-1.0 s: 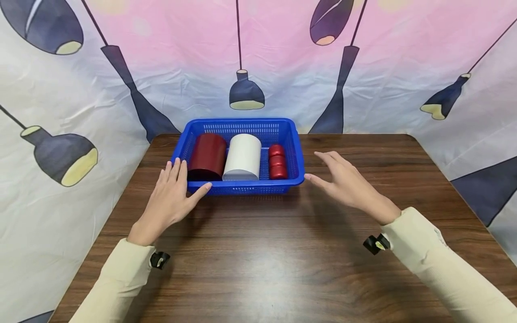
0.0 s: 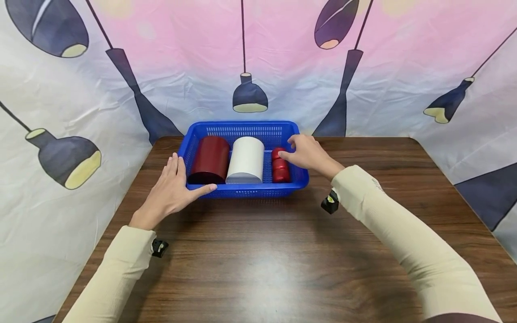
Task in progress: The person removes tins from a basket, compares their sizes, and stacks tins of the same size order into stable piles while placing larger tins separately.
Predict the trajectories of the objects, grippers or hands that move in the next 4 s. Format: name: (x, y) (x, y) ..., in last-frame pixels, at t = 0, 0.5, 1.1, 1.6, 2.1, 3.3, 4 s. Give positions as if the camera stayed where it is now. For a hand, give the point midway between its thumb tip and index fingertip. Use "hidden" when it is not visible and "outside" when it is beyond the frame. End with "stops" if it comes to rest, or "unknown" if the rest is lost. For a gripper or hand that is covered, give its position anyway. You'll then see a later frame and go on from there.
right hand: (278, 147) (272, 150) (268, 153) (267, 156) (267, 150) stops

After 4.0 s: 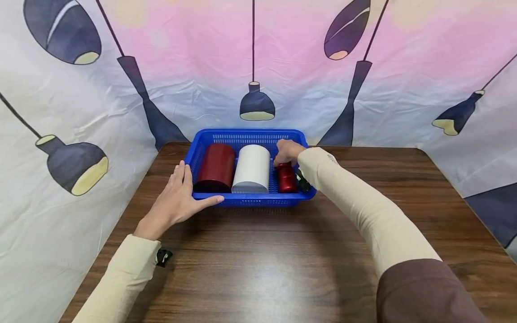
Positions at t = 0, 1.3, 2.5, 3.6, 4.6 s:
small red round tin: hidden (295, 139) (334, 164) (329, 190) (330, 190)
right hand: (270, 159) (290, 142) (327, 164) (322, 190) (320, 157)

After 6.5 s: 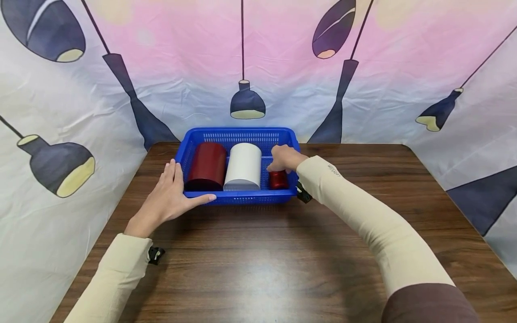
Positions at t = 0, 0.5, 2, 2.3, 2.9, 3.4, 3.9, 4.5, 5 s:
small red round tin: (277, 174) (275, 175) (276, 152) (281, 148) (295, 145) (318, 150) (326, 168) (325, 177) (326, 178)
right hand: (265, 166) (262, 170) (270, 155) (274, 153) (287, 148) (309, 151) (318, 168) (317, 176) (318, 176)

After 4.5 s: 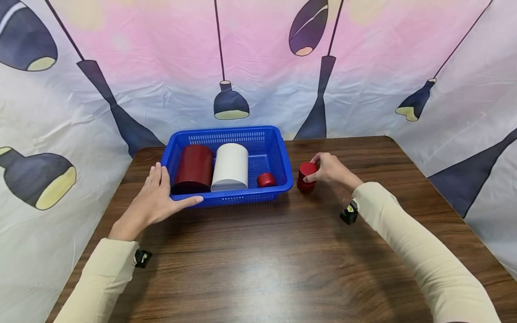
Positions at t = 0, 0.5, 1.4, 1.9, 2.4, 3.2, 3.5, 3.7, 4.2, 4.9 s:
right hand: (303, 172) (304, 171) (288, 147) (275, 155) (260, 163) (252, 175) (251, 180) (251, 181) (250, 181) (253, 167)

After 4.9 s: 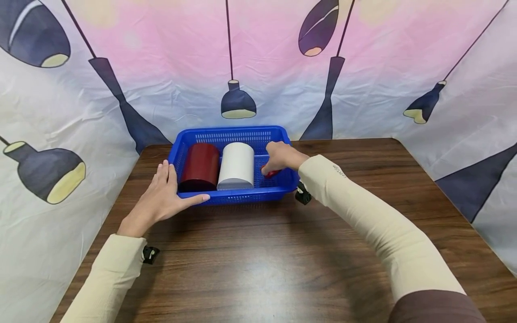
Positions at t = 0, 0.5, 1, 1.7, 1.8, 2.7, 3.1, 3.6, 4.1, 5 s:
small red round tin: (271, 171) (278, 156) (296, 149) (316, 158) (317, 158) (317, 164) stops
right hand: (259, 166) (272, 152) (292, 150) (309, 159) (310, 160) (312, 166) (311, 154) (289, 143) (258, 150) (225, 164)

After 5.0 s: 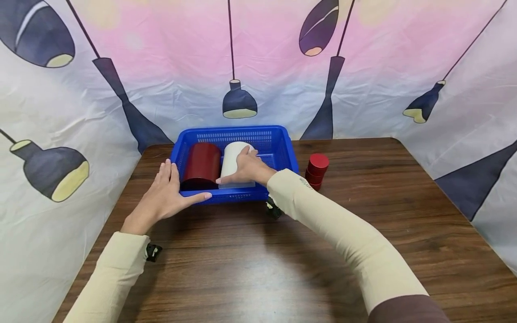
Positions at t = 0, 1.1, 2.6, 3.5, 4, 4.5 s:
large white cylindrical tin: (238, 165) (236, 164) (240, 164) (247, 155) (256, 136) (280, 117)
right hand: (226, 162) (221, 161) (226, 161) (231, 148) (242, 127) (268, 107)

